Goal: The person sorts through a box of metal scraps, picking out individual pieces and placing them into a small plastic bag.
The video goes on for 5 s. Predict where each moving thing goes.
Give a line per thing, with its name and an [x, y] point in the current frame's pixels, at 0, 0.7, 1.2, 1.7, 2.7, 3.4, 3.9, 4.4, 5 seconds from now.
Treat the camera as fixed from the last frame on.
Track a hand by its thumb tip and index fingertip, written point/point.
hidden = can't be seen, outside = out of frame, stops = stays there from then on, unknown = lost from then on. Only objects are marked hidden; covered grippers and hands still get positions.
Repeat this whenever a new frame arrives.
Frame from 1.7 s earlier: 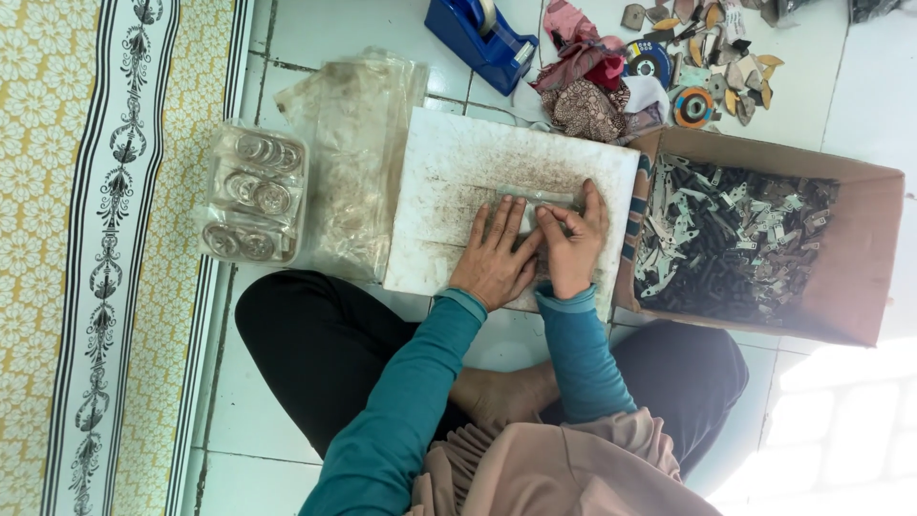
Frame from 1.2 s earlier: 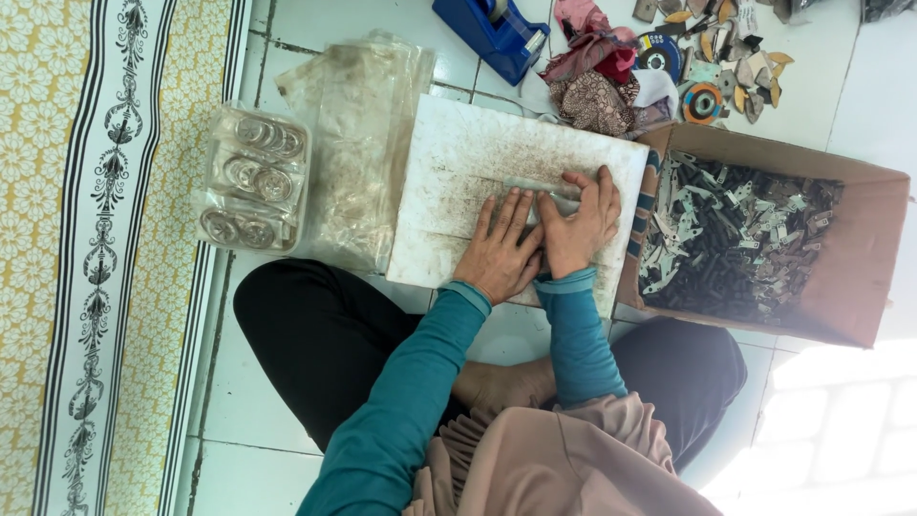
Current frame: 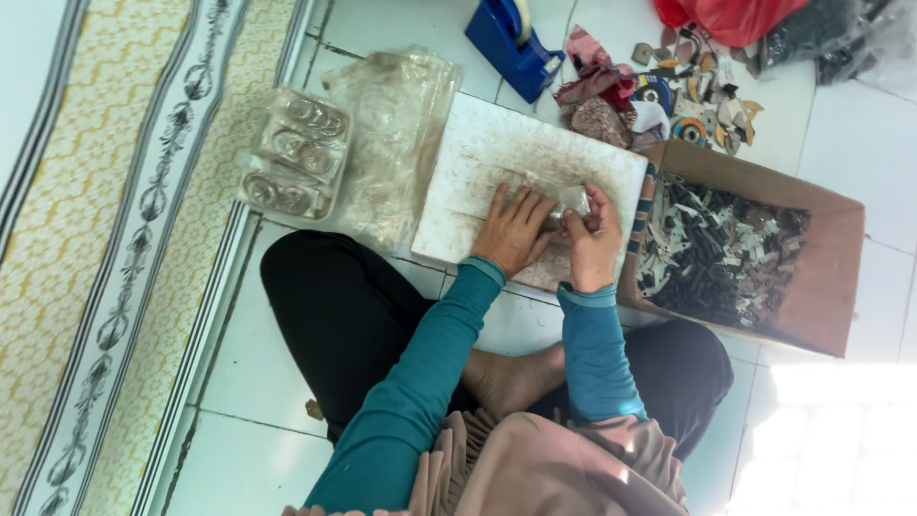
small plastic packet of metal pieces: [565, 202] [469, 223] [422, 206] [394, 202] [315, 158] [271, 156] stops
left hand: [551, 232]/[556, 197] [448, 215]/[440, 203] [373, 194]/[377, 189] [345, 191]/[333, 178] [339, 154]/[332, 126] [702, 260]/[719, 258] [733, 258]/[747, 247] [724, 259]/[737, 241] [762, 248]/[775, 235]
right hand: [569, 214]/[587, 189] [483, 223]/[483, 200] [425, 209]/[426, 176] [383, 210]/[388, 179] [395, 165]/[390, 145] [736, 272]/[747, 260] [765, 251]/[789, 239] [741, 261]/[756, 253] [812, 278]/[827, 261]

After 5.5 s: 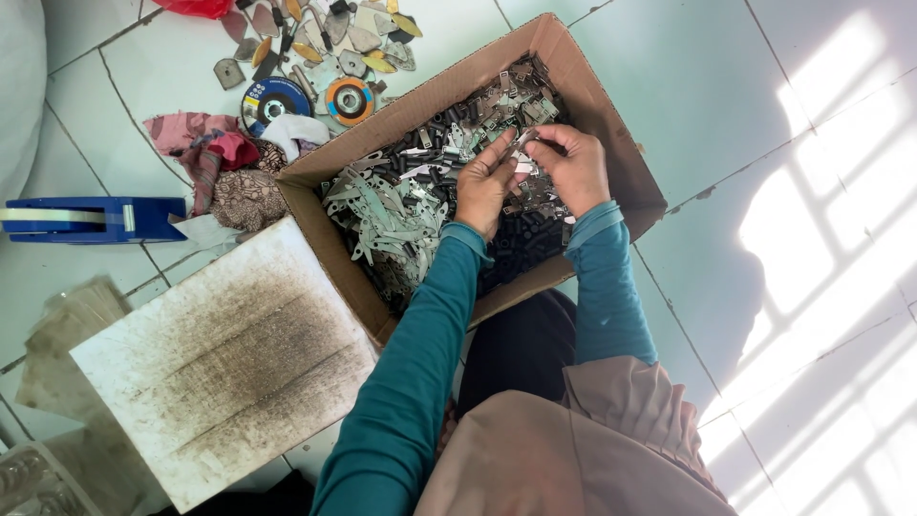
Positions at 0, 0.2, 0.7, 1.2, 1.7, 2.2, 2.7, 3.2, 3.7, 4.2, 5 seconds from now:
bunch of small flat metal pieces: [521, 149] [524, 148] [531, 143] [536, 140] [550, 127] [547, 129] [548, 131] [449, 186] [249, 315] [220, 313] [222, 330]
left hand: [515, 162]/[509, 130] [512, 161]/[510, 130] [509, 154]/[514, 128] [521, 151]/[519, 126] [526, 144]/[538, 119] [524, 154]/[528, 131] [524, 153]/[527, 134] [432, 191]/[432, 175] [230, 332]/[226, 316] [212, 323]/[205, 309] [219, 337]/[213, 314]
right hand: [524, 143]/[530, 131] [539, 131]/[541, 125] [546, 122]/[545, 119] [547, 119]/[549, 114] [555, 115]/[556, 110] [557, 118]/[554, 117] [561, 120]/[557, 115] [469, 170]/[473, 163] [253, 296]/[257, 289] [230, 299]/[230, 291] [246, 312]/[212, 296]

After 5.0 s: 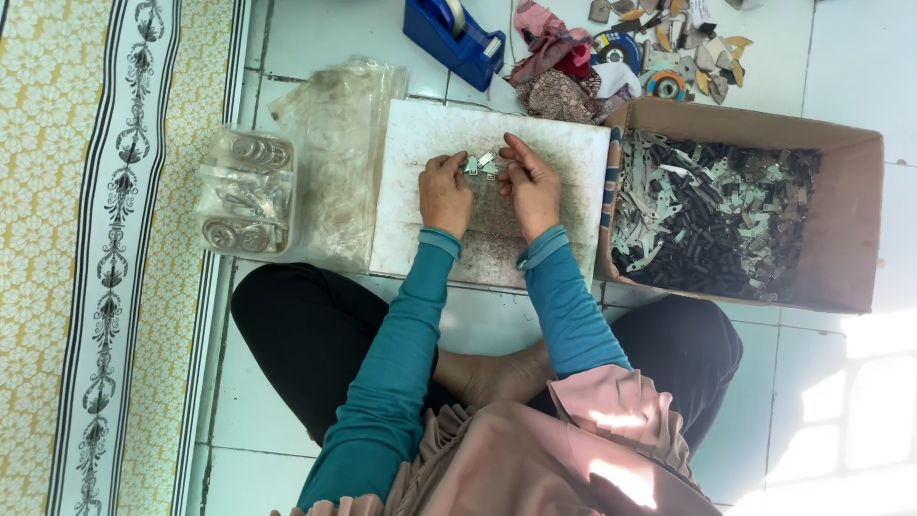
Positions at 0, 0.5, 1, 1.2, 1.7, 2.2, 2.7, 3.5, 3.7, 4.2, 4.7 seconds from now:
bunch of small flat metal pieces: hidden hidden hidden hidden [765, 207] [766, 200] [726, 208] [736, 208] [701, 216] [536, 218] [479, 199]
left hand: [453, 172]/[462, 153] [662, 196]/[687, 184] [725, 234]/[737, 197] [726, 227]/[735, 195] [740, 194]/[746, 187] [755, 185]/[757, 183] [716, 216]/[725, 201] [741, 203]/[729, 201] [692, 211]/[688, 205] [510, 223]/[510, 208] [463, 200]/[466, 175]
right hand: [514, 166]/[508, 137] [689, 183]/[687, 166] [744, 221]/[777, 192] [740, 219]/[760, 198] [798, 200]/[796, 189] [816, 190]/[801, 186] [735, 213]/[745, 197] [751, 211]/[746, 203] [742, 203]/[713, 201] [565, 206]/[547, 205] [510, 179]/[483, 176]

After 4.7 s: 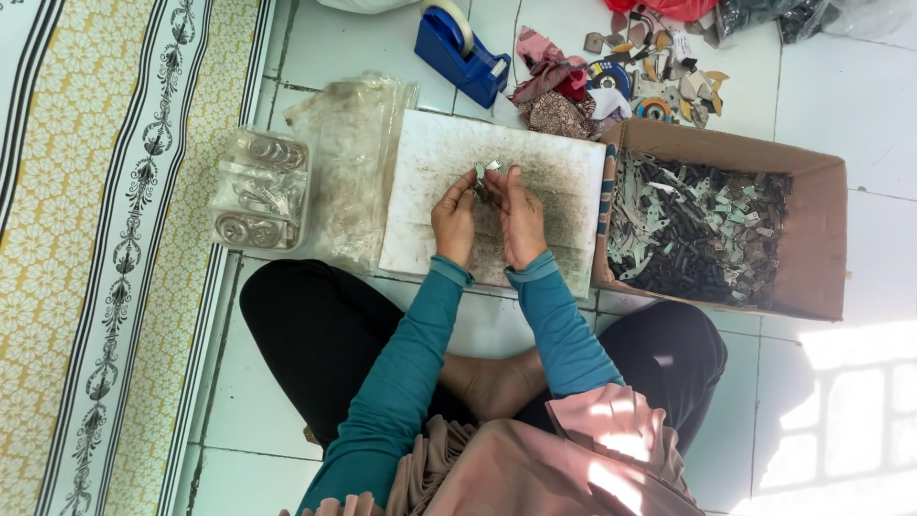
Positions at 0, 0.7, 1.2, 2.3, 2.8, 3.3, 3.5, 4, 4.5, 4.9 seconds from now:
bunch of small flat metal pieces: hidden hidden hidden [712, 230] [769, 228] [772, 230] [775, 228] [771, 226] [676, 223] [505, 245]
left hand: [469, 191]/[472, 168] [458, 195]/[453, 159] [641, 204]/[669, 196] [700, 230]/[709, 227] [742, 223]/[747, 213] [753, 219]/[744, 218] [756, 221]/[748, 223] [758, 223]/[749, 224] [665, 230]/[663, 227] [502, 252]/[502, 246]
right hand: [516, 168]/[489, 168] [549, 154]/[514, 148] [713, 211]/[705, 201] [709, 237]/[726, 231] [787, 236]/[812, 217] [793, 235]/[824, 220] [794, 231]/[823, 218] [785, 230]/[806, 216] [690, 229]/[701, 211] [512, 249]/[513, 232]

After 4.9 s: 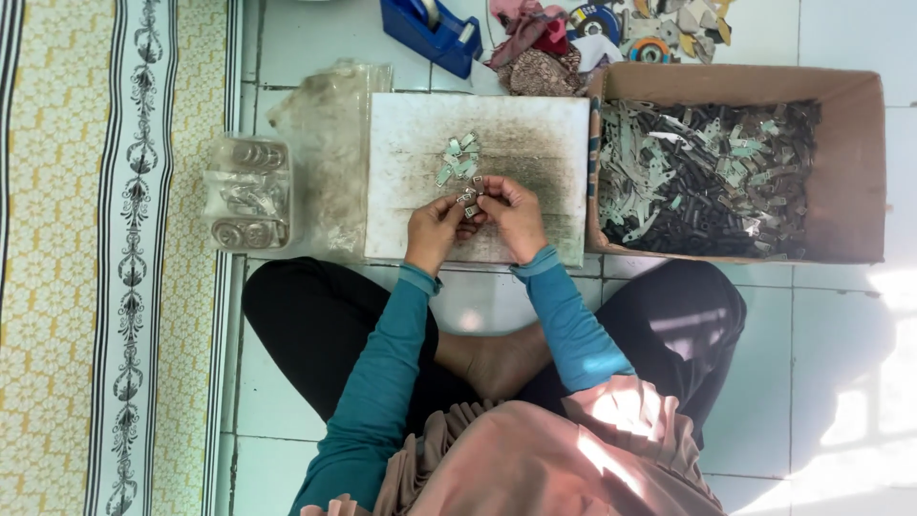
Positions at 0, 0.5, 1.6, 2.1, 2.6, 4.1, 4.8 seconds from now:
bunch of small flat metal pieces: [470, 196] [447, 173] stops
small flat metal pieces: hidden hidden hidden hidden [725, 158] [759, 140] [505, 200]
left hand: [465, 203]/[468, 197] [429, 174]/[429, 164] [729, 131]/[731, 115] [717, 165]/[721, 163] [717, 159]/[725, 158] [743, 140]/[739, 132] [494, 202]/[498, 189]
right hand: [476, 200]/[475, 181] [463, 168]/[452, 153] [769, 137]/[776, 120] [723, 178]/[748, 158] [722, 161]/[735, 161] [778, 140]/[776, 131] [511, 193]/[507, 184]

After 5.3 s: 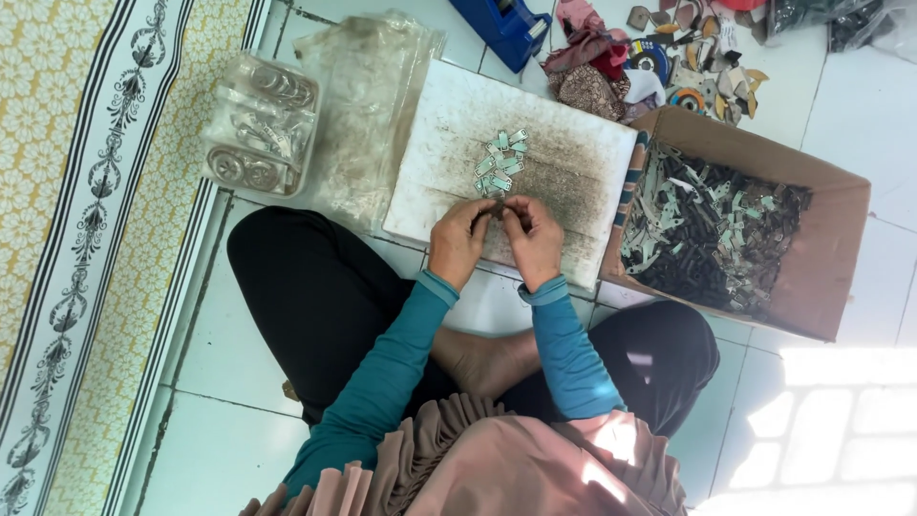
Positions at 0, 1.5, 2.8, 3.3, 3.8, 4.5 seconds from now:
empty clear plastic bag: hidden [369, 145] [369, 212] [505, 289] [484, 252] [474, 207]
left hand: [486, 212]/[493, 198] [373, 194]/[366, 168] [295, 202]/[317, 200] [418, 256]/[428, 252] [400, 191]/[396, 164] [483, 281]/[482, 275]
right hand: [509, 211]/[509, 203] [374, 174]/[364, 161] [417, 209]/[422, 194] [574, 256]/[579, 228] [549, 273]/[547, 268] [515, 238]/[515, 243]

